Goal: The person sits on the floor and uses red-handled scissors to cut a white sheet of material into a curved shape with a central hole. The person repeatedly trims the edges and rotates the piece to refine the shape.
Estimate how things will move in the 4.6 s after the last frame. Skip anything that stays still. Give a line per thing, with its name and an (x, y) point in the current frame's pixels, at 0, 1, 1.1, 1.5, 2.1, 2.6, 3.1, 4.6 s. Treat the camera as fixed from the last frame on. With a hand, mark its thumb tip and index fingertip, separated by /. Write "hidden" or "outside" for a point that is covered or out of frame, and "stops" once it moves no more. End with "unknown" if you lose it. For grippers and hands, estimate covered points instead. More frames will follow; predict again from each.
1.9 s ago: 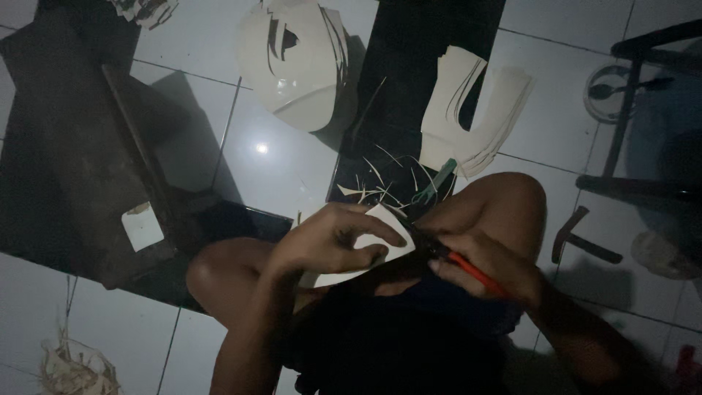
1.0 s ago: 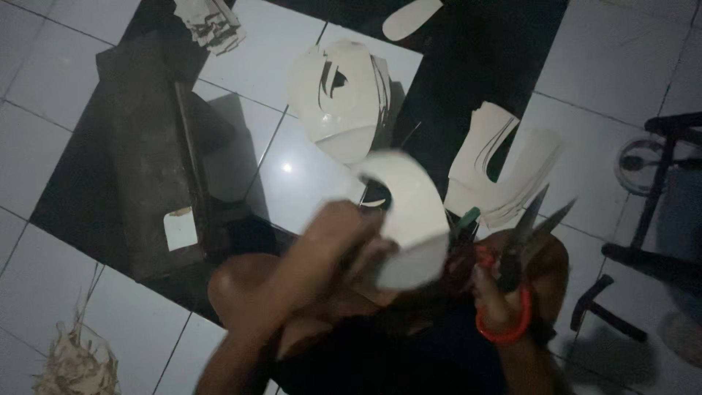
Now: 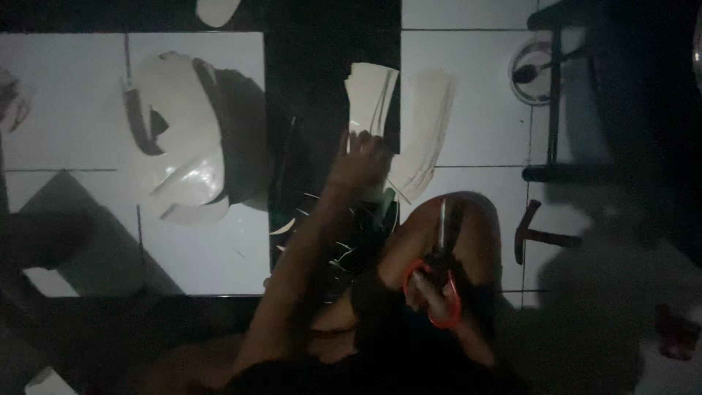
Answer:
red-handled scissors: (439, 263) (427, 292) (425, 297) (412, 284) (379, 297) (381, 294) (380, 298) (397, 296)
white U-shaped sheet: (389, 148) (315, 258) (302, 260) (241, 286) (249, 337) (245, 343) (251, 338) (234, 320)
left hand: (385, 169)/(386, 153) (344, 263)/(327, 246) (355, 289)/(337, 250) (293, 289)/(256, 244) (302, 294)/(317, 279) (298, 294)/(313, 265) (308, 292)/(324, 264) (299, 300)/(295, 281)
right hand: (420, 269)/(413, 288) (393, 309)/(387, 294) (385, 312)/(376, 294) (393, 308)/(388, 309) (364, 320)/(365, 324) (361, 318)/(365, 317) (360, 322)/(361, 322) (383, 317)/(394, 327)

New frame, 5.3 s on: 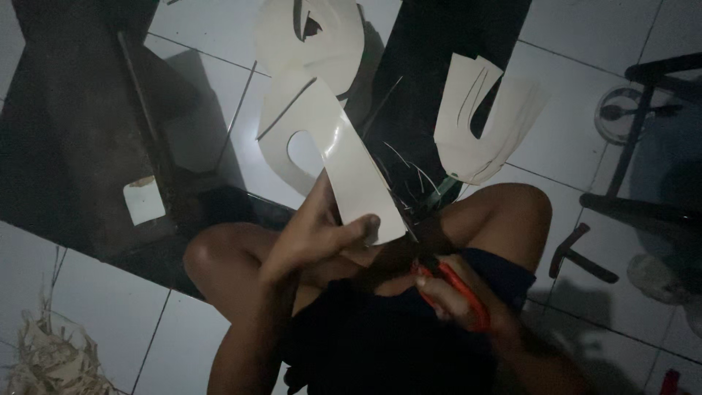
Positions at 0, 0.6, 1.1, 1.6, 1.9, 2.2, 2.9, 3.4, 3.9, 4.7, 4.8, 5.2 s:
red-handled scissors: (428, 260) (422, 255) (427, 242) (455, 246) (431, 257) (433, 236) (432, 237) (437, 223) (439, 239) (437, 238) (439, 243) (440, 253)
white U-shaped sheet: (329, 148) (334, 153) (350, 161) (360, 165) (350, 171) (356, 190) (357, 188) (367, 192) (369, 185) (354, 188) stops
left hand: (375, 218)/(349, 158) (386, 218)/(361, 165) (402, 224)/(379, 176) (400, 229)/(373, 182) (354, 160)/(372, 164) (385, 189)/(389, 186) (384, 187)/(389, 184) (402, 203)/(403, 201) (386, 195)/(392, 188) (374, 194)/(375, 197) (370, 194)/(367, 200) (371, 205)/(361, 218)
right hand: (416, 278)/(424, 293) (406, 267)/(409, 272) (421, 272)/(424, 244) (419, 259)/(407, 250) (402, 267)/(398, 268) (417, 250)/(417, 253) (416, 251)/(416, 261) (424, 237)/(420, 254) (429, 244)/(417, 264) (435, 248)/(429, 274) (433, 251)/(431, 279) (434, 258)/(437, 281)

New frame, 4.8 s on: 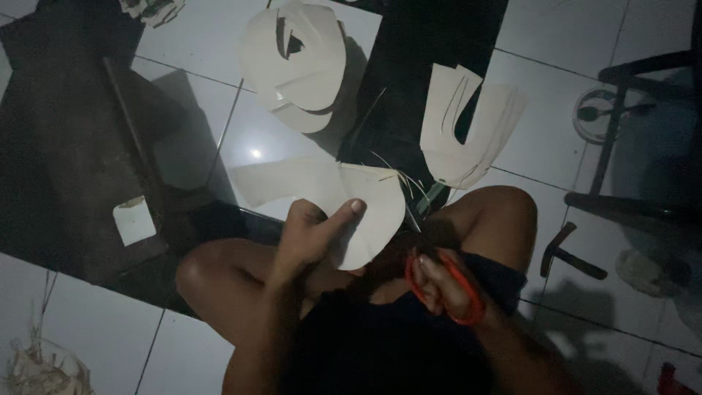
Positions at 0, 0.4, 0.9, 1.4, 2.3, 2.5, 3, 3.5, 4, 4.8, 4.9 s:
red-handled scissors: (429, 248) (432, 258) (428, 256) (430, 257) (420, 255) (420, 252) (418, 259) (421, 248) (418, 243) (425, 231) (426, 232)
white U-shaped sheet: (340, 197) (337, 199) (344, 202) (351, 202) (351, 187) (351, 186) (342, 180) (359, 194) (374, 216) (394, 243) (395, 243)
left hand: (357, 204)/(356, 210) (359, 215)/(351, 227) (364, 229)/(352, 232) (370, 240)/(359, 232) (382, 215)/(359, 182) (385, 219)/(363, 186) (376, 203)/(346, 179) (396, 228)/(375, 195) (387, 216)/(362, 167) (404, 229)/(385, 187) (405, 231)/(386, 189)
right hand: (423, 257)/(424, 284) (425, 263)/(430, 286) (416, 264)/(421, 287) (419, 270)/(414, 286) (405, 269)/(419, 259) (409, 269)/(416, 270) (410, 275)/(413, 285) (413, 268)/(407, 264) (411, 261)/(413, 265) (415, 250)/(416, 252) (412, 251)/(414, 253)

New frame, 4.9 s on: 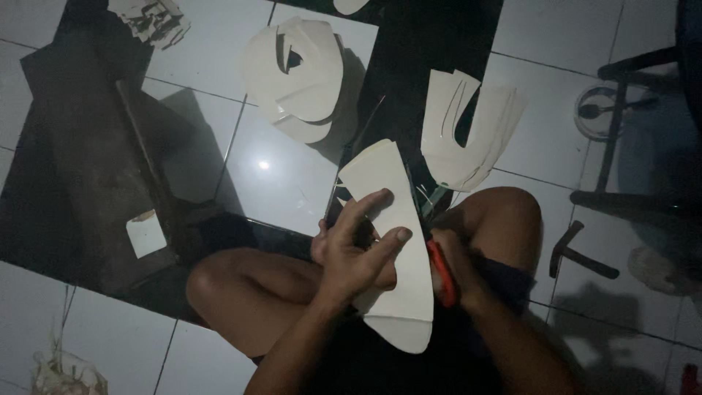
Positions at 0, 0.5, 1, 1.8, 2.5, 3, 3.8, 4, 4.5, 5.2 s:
red-handled scissors: (429, 236) (422, 234) (440, 258) (446, 271) (435, 270) (442, 282) (484, 263) (515, 267) (520, 245) (531, 189)
white U-shaped sheet: (397, 247) (399, 262) (341, 242) (349, 266) (351, 278) (376, 239) (304, 53) (308, 72) (300, 79) (300, 79)
white U-shaped sheet: (462, 145) (462, 145) (462, 145) (462, 145) (462, 145) (462, 145) (462, 145) (462, 145) (462, 140) (419, 185)
left hand: (406, 235)/(386, 194) (403, 224)/(389, 195) (372, 259)/(395, 240) (378, 275)/(400, 256) (390, 292)/(408, 273) (378, 230)/(342, 183) (312, 97)/(302, 51) (315, 118)/(296, 76) (448, 166)/(462, 148) (431, 198)/(430, 208)
right hand: (416, 255)/(418, 257) (406, 258)/(407, 259) (429, 277)/(430, 274) (441, 288)/(444, 291) (438, 285)/(430, 281) (407, 284)/(403, 276) (461, 264)/(459, 277) (486, 260)/(484, 275) (507, 240)/(498, 258) (428, 185)/(418, 202)

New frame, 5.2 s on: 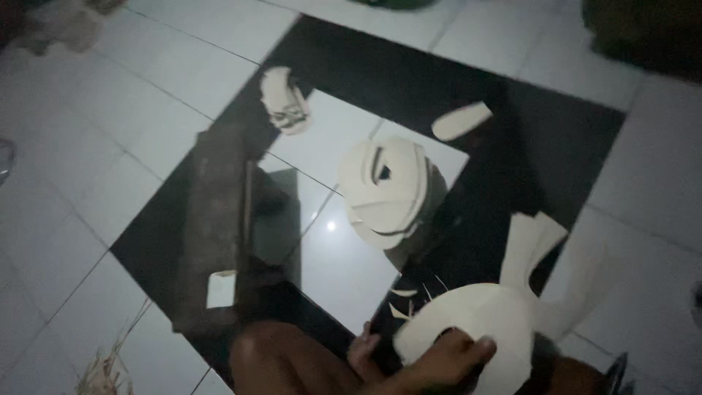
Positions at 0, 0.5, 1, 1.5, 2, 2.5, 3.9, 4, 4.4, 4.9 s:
red-handled scissors: (616, 373) (551, 385) outside (458, 373) (465, 363) (482, 374) hidden hidden (444, 390) (451, 392)
white U-shaped sheet: (477, 324) (406, 317) (335, 312) (355, 313) (364, 320) (355, 302) (364, 277) (366, 284) (342, 277) (354, 285)
left hand: (488, 341)/(485, 348) (392, 319)/(408, 302) (386, 323)/(382, 291) (396, 319)/(401, 296) (407, 334)/(410, 310) (388, 330)/(381, 292) (412, 323)/(406, 279) (412, 323)/(407, 281) (402, 350)/(387, 286) (407, 357)/(395, 293)
right hand: (488, 320)/(473, 334) (382, 306)/(364, 322) outside/(493, 378) (433, 386)/(431, 378) (441, 377)/(434, 362) outside/(454, 391) unknown

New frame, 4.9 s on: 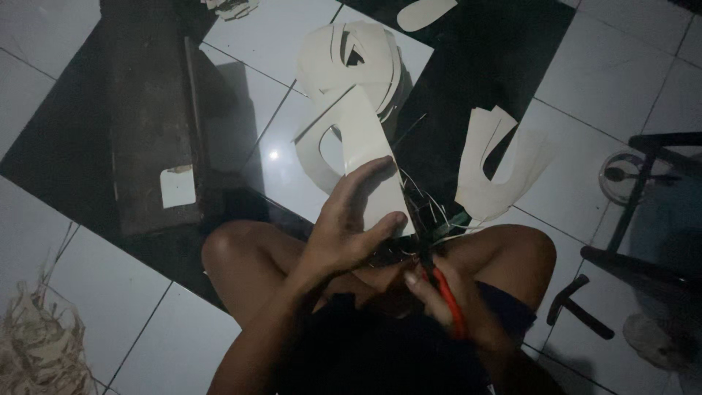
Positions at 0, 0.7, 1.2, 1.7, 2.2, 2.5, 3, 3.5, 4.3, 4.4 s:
red-handled scissors: (428, 259) (431, 264) (434, 261) (441, 256) (442, 291) (443, 253) (442, 258) (435, 273) (441, 267) (439, 267)
white U-shaped sheet: (353, 143) (369, 159) (376, 167) (384, 179) (379, 206) (380, 194) (382, 202) (372, 202) stops
left hand: (401, 220)/(385, 164) (409, 226)/(392, 170) (408, 223)/(397, 174) (409, 236)/(402, 192) (382, 198)/(385, 197) (403, 208)/(400, 198) (408, 221)/(408, 207) (383, 201)/(392, 200) (386, 208)/(393, 208) (386, 207)/(391, 207)
right hand: (412, 274)/(412, 280) (411, 271)/(411, 285) (412, 280)/(415, 273) (432, 273)/(423, 260) (410, 292)/(407, 288) (428, 273)/(428, 281) (432, 268)/(428, 281) (424, 283)/(418, 289) (430, 272)/(427, 291) (431, 271)/(426, 289)

